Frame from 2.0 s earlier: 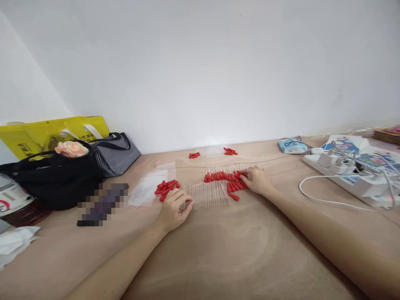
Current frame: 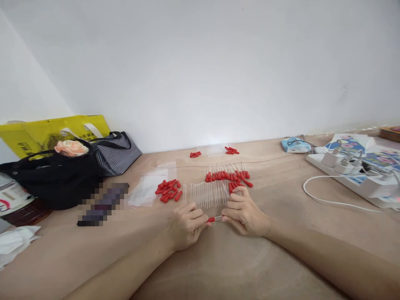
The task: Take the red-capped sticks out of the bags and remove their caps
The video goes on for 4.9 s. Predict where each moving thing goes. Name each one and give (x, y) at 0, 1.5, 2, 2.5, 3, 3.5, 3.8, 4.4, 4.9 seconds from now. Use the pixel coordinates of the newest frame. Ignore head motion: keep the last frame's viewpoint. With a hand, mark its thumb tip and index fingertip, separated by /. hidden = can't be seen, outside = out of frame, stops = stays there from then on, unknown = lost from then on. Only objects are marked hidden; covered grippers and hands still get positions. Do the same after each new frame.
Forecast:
red rubber cap: (211, 219) (158, 187) (160, 190) hidden hidden hidden hidden hidden hidden
clear stick: (219, 217) (210, 187) (188, 195) (187, 196) hidden hidden hidden hidden hidden
red rubber cap: hidden hidden hidden hidden hidden (221, 197) (220, 205) (219, 209) (247, 174)
clear stick: hidden hidden hidden hidden hidden (206, 200) (211, 206) (210, 210) (185, 180)
left hand: (210, 222)/(205, 225) (162, 189)/(160, 187) (164, 191)/(164, 187) (159, 189)/(159, 187) (152, 187)/(152, 185) (184, 200)/(187, 190) (208, 208)/(211, 205) (202, 208)/(203, 211) (185, 184)/(186, 185)
right hand: (223, 218)/(225, 220) (211, 189)/(207, 189) (189, 197)/(189, 199) (182, 202)/(189, 199) (206, 173)/(211, 176) (222, 196)/(223, 195) (222, 206)/(221, 204) (224, 209)/(223, 211) (247, 177)/(245, 176)

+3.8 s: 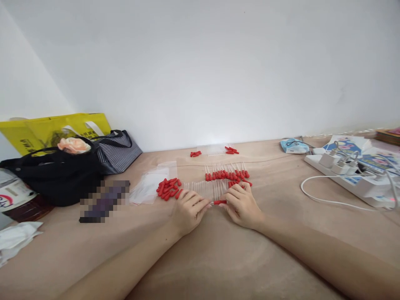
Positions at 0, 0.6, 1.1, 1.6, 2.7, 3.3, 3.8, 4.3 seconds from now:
red rubber cap: (219, 203) (219, 207) (247, 173) (248, 182) hidden hidden hidden hidden
clear stick: (211, 203) (210, 207) (186, 178) (189, 185) hidden hidden hidden hidden
red rubber cap: hidden hidden hidden hidden (246, 173) (246, 169) (217, 203) (216, 207)
clear stick: hidden hidden hidden hidden hidden (241, 162) (209, 202) (210, 207)
left hand: (208, 205)/(211, 203) (203, 206)/(203, 209) (186, 182)/(186, 184) (190, 186)/(189, 182) (201, 206)/(200, 211) (201, 206)/(200, 210) (207, 204)/(211, 201) (209, 206)/(209, 207)
right hand: (222, 204)/(221, 202) (224, 207)/(223, 209) (246, 176)/(244, 175) (249, 180)/(251, 182) (245, 173)/(247, 176) (245, 170)/(248, 179) (225, 205)/(228, 207) (220, 208)/(220, 209)

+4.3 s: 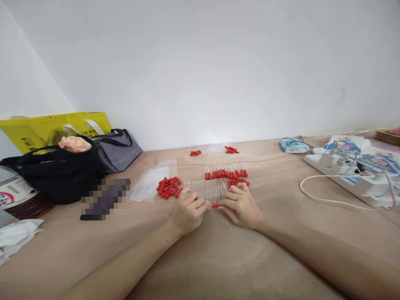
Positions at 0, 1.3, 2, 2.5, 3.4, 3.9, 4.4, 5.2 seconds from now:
red rubber cap: (216, 206) (230, 204) (252, 178) (252, 181) hidden hidden hidden hidden
clear stick: (209, 206) (199, 205) (207, 171) (213, 178) hidden hidden hidden hidden
red rubber cap: hidden hidden hidden hidden (252, 175) (236, 179) (222, 202) (233, 191)
clear stick: hidden hidden hidden hidden hidden (226, 172) (216, 202) (205, 190)
left hand: (208, 205)/(208, 206) (200, 205)/(201, 207) (215, 185)/(216, 184) (219, 183)/(218, 179) (202, 196)/(204, 198) (204, 195)/(206, 187) (214, 204)/(216, 201) (205, 192)/(208, 191)
right hand: (219, 207)/(219, 207) (231, 208)/(230, 210) (251, 179)/(253, 180) (250, 173)/(253, 178) (246, 169)/(248, 175) (240, 183)/(240, 182) (225, 204)/(221, 202) (238, 190)/(234, 188)

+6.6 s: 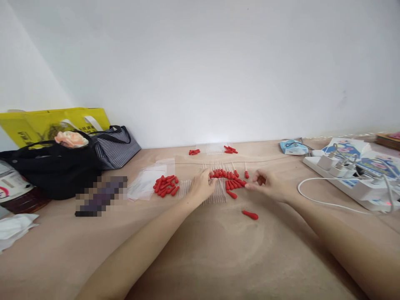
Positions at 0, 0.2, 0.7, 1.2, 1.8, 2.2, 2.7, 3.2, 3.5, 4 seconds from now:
red rubber cap: (251, 215) (246, 219) (255, 182) (252, 183) stops
red rubber cap: (246, 175) (246, 175) (246, 175) (247, 175) (249, 171) (223, 195) (215, 202) (213, 205) (213, 208) (219, 204)
clear stick: (245, 167) (245, 167) (245, 167) (245, 167) (244, 163) (214, 189) (207, 203) (207, 206) (207, 209) (205, 205)
left hand: (215, 180)/(213, 178) (206, 189)/(207, 189) (203, 197)/(203, 199) (203, 197)/(203, 199) (204, 198)/(204, 200) (203, 197)/(205, 186) (203, 204)/(205, 201) (207, 205)/(206, 205) (207, 206)/(205, 208) (200, 202)/(199, 204)
right hand: (246, 190)/(252, 188) (252, 225)/(252, 214) (253, 180)/(257, 185) (245, 172)/(252, 179) (246, 168)/(249, 174) (225, 196)/(229, 199) (218, 204)/(216, 202) (216, 206)/(217, 206) (217, 208)/(218, 209) (225, 205)/(223, 207)

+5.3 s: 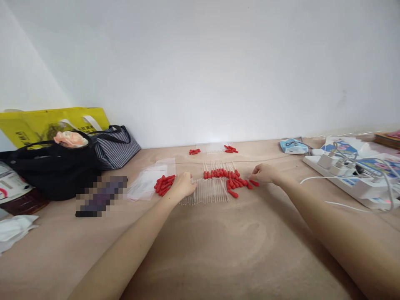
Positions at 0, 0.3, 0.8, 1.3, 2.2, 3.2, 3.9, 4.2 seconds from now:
red rubber cap: hidden hidden (238, 173) (239, 168) (220, 203) (222, 202) (239, 171) (241, 175)
clear stick: hidden hidden (235, 166) (236, 160) (213, 204) (198, 188) (191, 180) (191, 184)
left hand: (195, 184)/(193, 179) (197, 182)/(197, 179) (196, 193)/(197, 194) (195, 193)/(196, 194) (211, 205)/(211, 205) (194, 190)/(197, 191) (191, 182)/(190, 182) (192, 184)/(190, 184)
right hand: (250, 179)/(253, 179) (249, 181)/(248, 177) (239, 169)/(243, 172) (237, 166)/(239, 169) (219, 204)/(217, 200) (224, 203)/(222, 201) (237, 172)/(238, 170) (238, 174)/(240, 173)

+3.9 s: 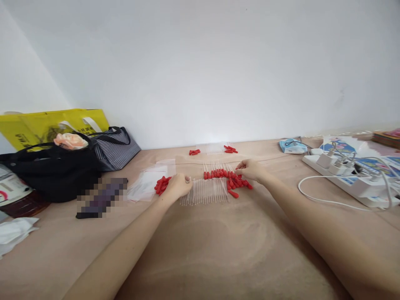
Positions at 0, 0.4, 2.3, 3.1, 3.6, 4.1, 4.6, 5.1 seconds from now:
red rubber cap: hidden hidden hidden (205, 201) (208, 207) (182, 200) (167, 187) (169, 189)
clear stick: hidden hidden hidden (216, 198) (215, 207) (222, 200) (222, 183) (217, 188)
left hand: (191, 182)/(190, 182) (192, 184)/(190, 185) (199, 198)/(199, 199) (207, 205)/(207, 202) (210, 209)/(210, 208) (182, 199)/(186, 197) (170, 187)/(169, 186) (174, 190)/(174, 187)

